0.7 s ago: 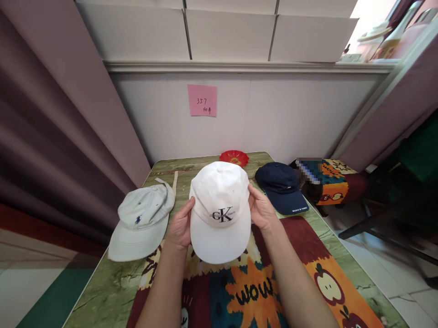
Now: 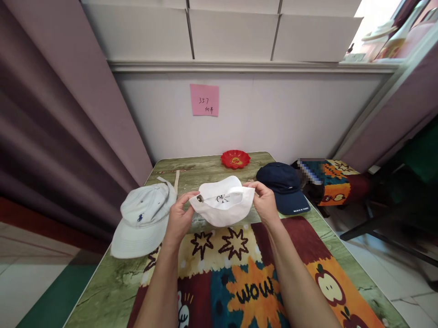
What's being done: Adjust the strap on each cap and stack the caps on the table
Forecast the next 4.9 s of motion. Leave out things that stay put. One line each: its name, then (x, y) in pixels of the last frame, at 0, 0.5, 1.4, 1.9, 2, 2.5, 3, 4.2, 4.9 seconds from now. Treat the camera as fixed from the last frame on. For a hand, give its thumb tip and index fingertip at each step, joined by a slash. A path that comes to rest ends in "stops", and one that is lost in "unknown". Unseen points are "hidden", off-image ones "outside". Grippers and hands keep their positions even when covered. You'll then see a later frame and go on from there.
white CK logo cap: (222, 202) (221, 211) (224, 209) (224, 211) (224, 211) (221, 209) stops
left hand: (200, 201)/(201, 196) (198, 208)/(207, 200) (224, 215)/(215, 215) (214, 210)/(213, 205) (213, 209)/(215, 199) (217, 207)/(216, 208) (221, 203)/(215, 200) (213, 203)/(213, 203) (216, 204)/(215, 205)
right hand: (246, 192)/(248, 192) (231, 208)/(233, 205) (234, 203)/(229, 199) (238, 199)/(233, 200) (237, 199)/(233, 199) (232, 202)/(231, 209) (225, 203)/(226, 209) (227, 201)/(227, 206) (229, 204)/(229, 210)

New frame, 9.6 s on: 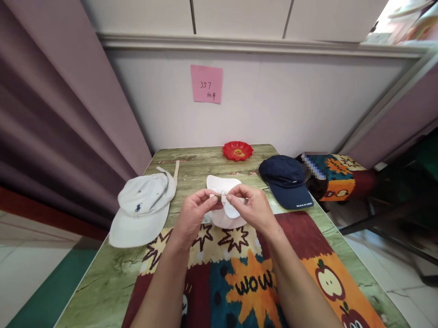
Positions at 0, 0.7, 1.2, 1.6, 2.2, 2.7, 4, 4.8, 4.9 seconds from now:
white CK logo cap: (224, 201) (225, 202) (227, 202) (226, 202) (227, 201) (226, 203) (226, 205) (221, 220) (221, 230)
left hand: (220, 198)/(219, 197) (222, 199)/(220, 198) (216, 197)/(211, 196) (224, 200)/(219, 199) (223, 198)/(220, 189) (223, 207)/(221, 204) (193, 199)/(197, 191) (177, 187)/(203, 179) (178, 188)/(208, 177)
right hand: (230, 197)/(229, 201) (230, 199)/(229, 204) (243, 185)/(236, 195) (224, 204)/(227, 202) (226, 200)/(226, 208) (230, 202)/(228, 204) (261, 192)/(252, 189) (243, 182)/(233, 182) (240, 182)/(229, 181)

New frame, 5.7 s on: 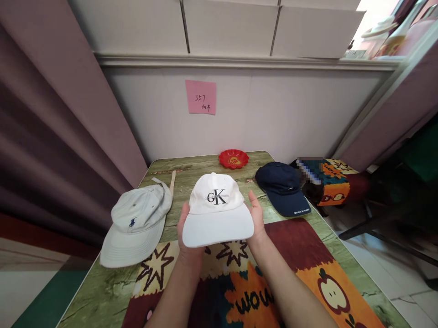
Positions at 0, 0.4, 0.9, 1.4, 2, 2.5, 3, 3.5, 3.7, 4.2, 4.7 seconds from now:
white CK logo cap: (217, 210) (215, 210) (223, 218) (215, 229) (223, 230) (234, 244) (207, 233) (213, 187) (267, 149) (286, 173) (283, 181)
left hand: (189, 202)/(208, 195) (185, 204)/(202, 194) (181, 201)/(209, 189) (177, 204)/(206, 188) (169, 206)/(203, 192) (180, 217)/(206, 212) (179, 198)/(187, 178) (176, 193)/(184, 182) (197, 197)/(209, 193) (204, 203)/(212, 200) (206, 204)/(213, 200)
right hand: (247, 192)/(225, 192) (236, 196)/(220, 194) (248, 189)/(223, 188) (236, 194)/(218, 193) (248, 199)/(236, 200) (257, 202)/(243, 195) (252, 221)/(232, 219) (264, 188)/(262, 180) (302, 175)/(303, 170) (311, 189)/(311, 185) (318, 194)/(323, 194)

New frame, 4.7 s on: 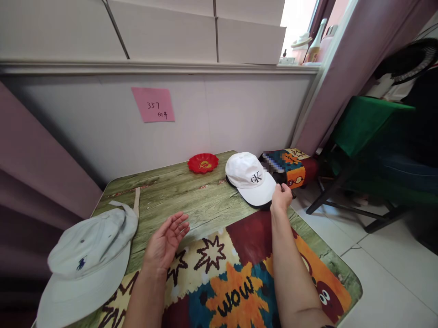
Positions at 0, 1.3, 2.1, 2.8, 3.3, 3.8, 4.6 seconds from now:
off-white cap with polo pony logo: (86, 265) (87, 262) (93, 260) (180, 216) (205, 225) (195, 221) (191, 218)
left hand: (173, 220)/(181, 214) (94, 247)/(73, 251) (56, 276)/(59, 276) (149, 220)/(146, 224) (163, 213)/(186, 210) (153, 219)/(175, 203) (168, 226)/(167, 220)
right hand: (278, 184)/(283, 183) (242, 183)/(257, 170) (214, 196)/(216, 194) (200, 200)/(192, 196) (222, 187)/(201, 191) (215, 194)/(201, 196) (211, 204)/(209, 201)

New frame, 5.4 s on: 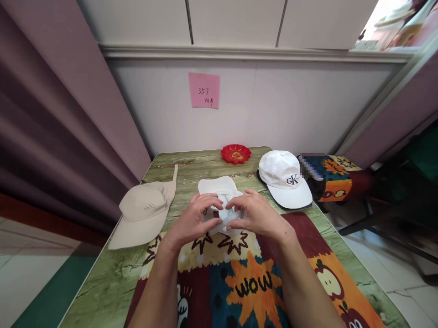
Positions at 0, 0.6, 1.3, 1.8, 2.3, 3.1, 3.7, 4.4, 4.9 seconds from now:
left hand: (220, 220)/(225, 212) (214, 201)/(213, 195) (220, 202)/(220, 195) (223, 204)/(222, 196) (223, 206)/(221, 198) (223, 206)/(220, 198) (224, 207)/(221, 200) (224, 207)/(215, 200) (218, 200)/(217, 195)
right hand: (225, 229)/(224, 212) (243, 190)/(239, 186) (233, 193)/(232, 197) (230, 195)/(230, 202) (228, 200)/(230, 206) (227, 199)/(226, 203) (228, 201)/(228, 205) (228, 199)/(229, 203) (230, 196)/(231, 200)

